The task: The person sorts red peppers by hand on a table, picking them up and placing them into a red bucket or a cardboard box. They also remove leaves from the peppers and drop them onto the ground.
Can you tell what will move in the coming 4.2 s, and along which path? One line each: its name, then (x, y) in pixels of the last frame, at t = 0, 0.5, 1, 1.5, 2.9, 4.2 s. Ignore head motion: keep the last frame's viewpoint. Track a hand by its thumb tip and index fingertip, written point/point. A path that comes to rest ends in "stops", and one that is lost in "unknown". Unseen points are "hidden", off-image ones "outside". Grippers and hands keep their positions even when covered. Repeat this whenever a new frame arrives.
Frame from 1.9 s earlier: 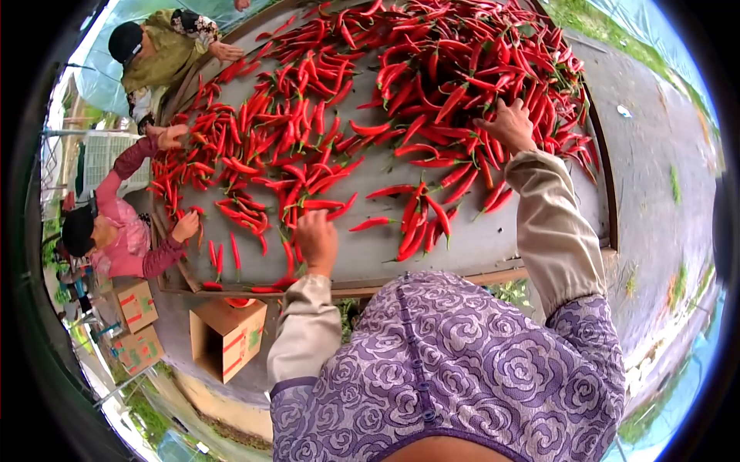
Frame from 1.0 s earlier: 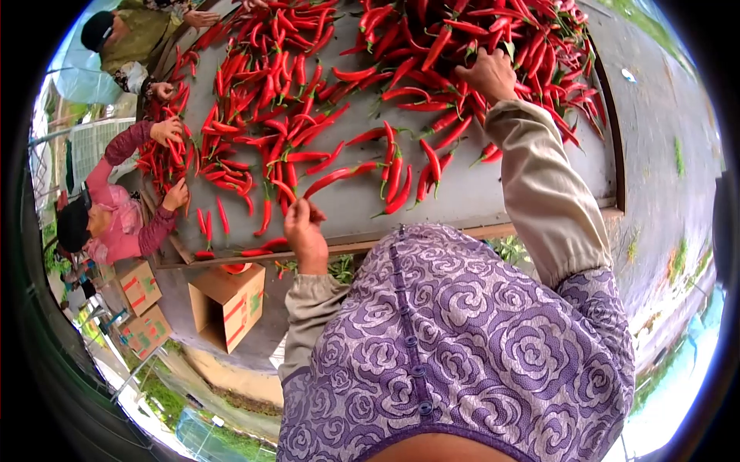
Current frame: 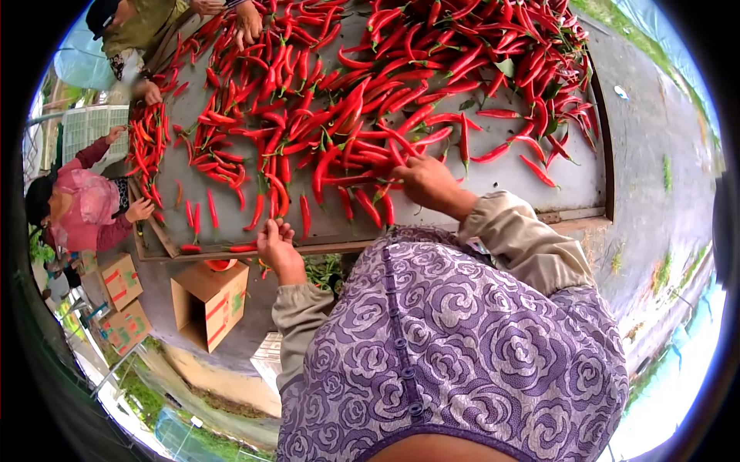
bunch of red peppers: (370, 156) (369, 157) (369, 157) (369, 157) (369, 157) (186, 132)
green pepper leaf: (505, 67) (505, 65) (480, 89) (353, 189) hidden hidden
left hand: (268, 220)/(271, 220) (273, 221)/(265, 215) (328, 206)/(329, 200) (325, 215)/(329, 211) (309, 228)/(286, 216) (216, 162)/(206, 142)
right hand: (406, 184)/(397, 178) (500, 71)/(516, 58) (480, 111)/(480, 107) (381, 213)/(369, 191) (481, 188)/(490, 148) (198, 132)/(217, 102)

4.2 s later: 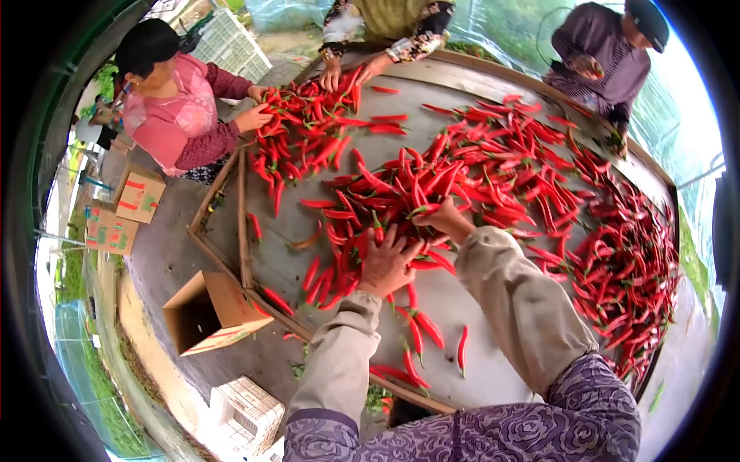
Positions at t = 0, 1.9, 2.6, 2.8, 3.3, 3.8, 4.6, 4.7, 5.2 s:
bunch of red peppers: (399, 202) (367, 198) hidden hidden hidden hidden hidden hidden hidden
small red pepper: hidden (516, 336) (591, 389) (591, 389) (591, 389) (591, 389) hidden hidden hidden
handful of red peppers: hidden hidden (645, 326) (650, 305) (651, 273) (634, 287) (564, 375) (566, 379) (573, 404)
left hand: (412, 267)/(421, 240) (445, 398)/(444, 395) (440, 400)/(443, 397) (439, 399)/(441, 396) (440, 397)/(441, 397) (444, 395)/(444, 397) (480, 386)/(477, 375) (474, 383)/(473, 371) (482, 337)/(475, 320)
right hand: (414, 218)/(442, 200) (523, 352)/(525, 334) (631, 343)/(631, 341) (642, 314)/(645, 311) (651, 284)/(657, 272) (636, 296)/(643, 277) (520, 406)/(521, 392) (530, 415)/(532, 406) (555, 433)/(557, 420)

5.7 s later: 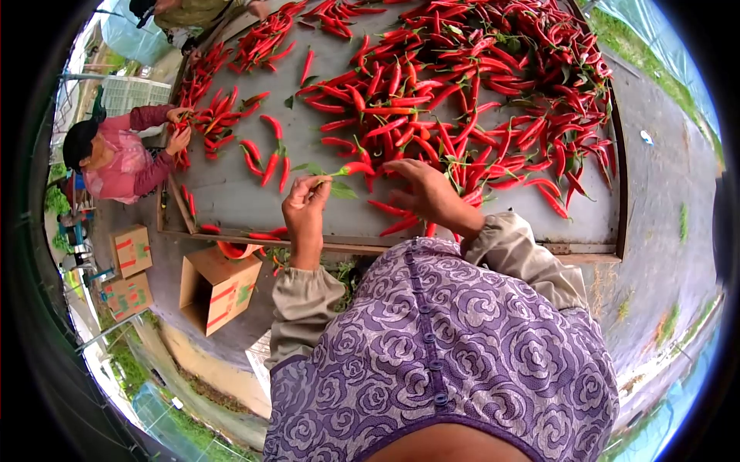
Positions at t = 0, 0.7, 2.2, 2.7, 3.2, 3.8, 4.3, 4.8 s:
red pepper with long stem: (356, 169) (394, 208) hidden hidden hidden hidden hidden hidden
sprig of green leaves: (327, 181) (398, 230) (410, 188) hidden hidden hidden hidden hidden
hooked red pepper: hidden hidden hidden hidden (368, 163) (350, 156) (342, 141) (342, 141)
dark green leaf: hidden hidden hidden hidden (483, 168) (438, 205) (442, 187) (509, 246)
left hand: (326, 184)/(328, 181) (403, 231)/(398, 227) (395, 183)/(401, 191) (315, 298)/(306, 276) (403, 210)/(396, 188) (348, 181)/(350, 174) (392, 206)/(391, 197) (416, 195)/(419, 180)
right hand: (393, 195)/(387, 168) (413, 238)/(417, 223) (423, 220)/(419, 204) (443, 176)/(439, 159) (499, 154)/(493, 158) (459, 202)/(456, 197) (448, 181)/(447, 182) (518, 268)/(514, 261)

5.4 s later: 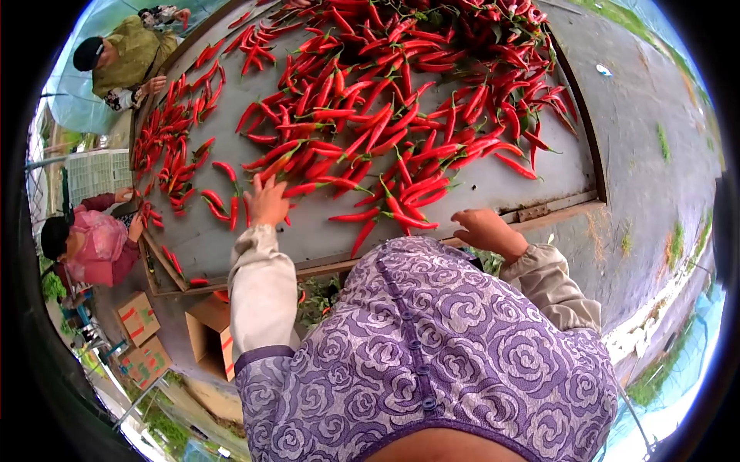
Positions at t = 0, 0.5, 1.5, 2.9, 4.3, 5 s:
cluster of red peppers: (277, 179) (256, 211) stops
short red pepper: hidden hidden hidden hidden (242, 190) (243, 298)
left hand: (285, 200)/(283, 182) (326, 128)/(308, 100) (300, 232)/(298, 217) (371, 233)/(372, 230) (225, 196)/(232, 204) (233, 322)/(241, 328)
right hand: (456, 234)/(453, 220) (422, 213)/(417, 200) (329, 162)/(322, 158) (378, 220)/(390, 231) (382, 194)/(371, 159) (302, 268)/(302, 264)

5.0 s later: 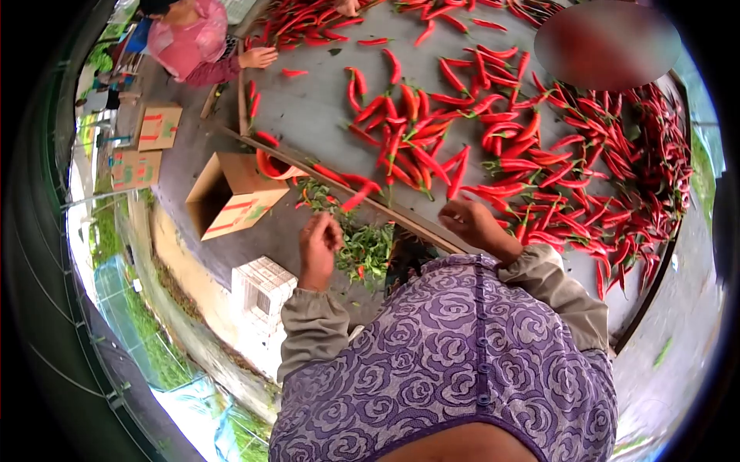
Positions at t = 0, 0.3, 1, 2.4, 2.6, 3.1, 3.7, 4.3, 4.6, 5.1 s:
short red pepper: (356, 198) (274, 209) hidden hidden hidden hidden hidden hidden hidden hidden
left hand: (323, 212)/(328, 224) (249, 205)/(255, 213) (396, 173)/(392, 155) (421, 184)/(421, 171) (427, 200)/(427, 189) (441, 202)/(442, 194) (465, 183)/(464, 173) (429, 171)/(437, 175) (442, 173)/(446, 177) (442, 179)/(444, 182)
right hand: (444, 221)/(443, 217) (443, 226)/(445, 224) (507, 225)/(507, 220) (522, 113)/(521, 114) (519, 120)/(519, 118) (521, 131)/(522, 126) (499, 156)/(499, 152) (474, 120)/(480, 97) (497, 114)/(497, 114) (506, 98)/(507, 96)

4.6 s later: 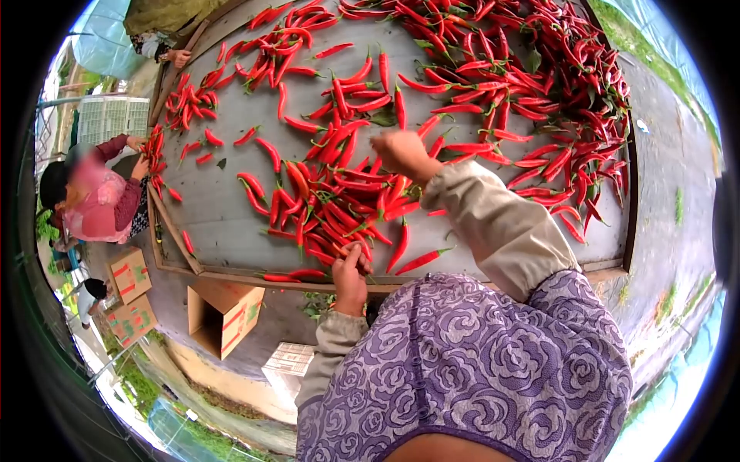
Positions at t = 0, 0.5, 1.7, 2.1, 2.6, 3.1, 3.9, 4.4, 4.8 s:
cluster of red peppers: (318, 210) (318, 210) (318, 210) (318, 210) (310, 209) (253, 179) stops
left hand: (355, 246)/(360, 246) (357, 251)/(362, 250) (382, 269)/(383, 266) (354, 274)/(355, 268) (329, 231)/(344, 210) (306, 234)/(302, 218) (297, 232)/(294, 225) (323, 222)/(323, 206) (284, 274)/(286, 270)
right hand: (375, 151)/(377, 150) (380, 122)/(380, 119) (448, 149)/(447, 148) (463, 164)/(463, 158) (520, 316)/(517, 307) (500, 265)/(499, 261) (464, 231)/(460, 225) (482, 265)/(480, 260) (474, 259)/(472, 253)

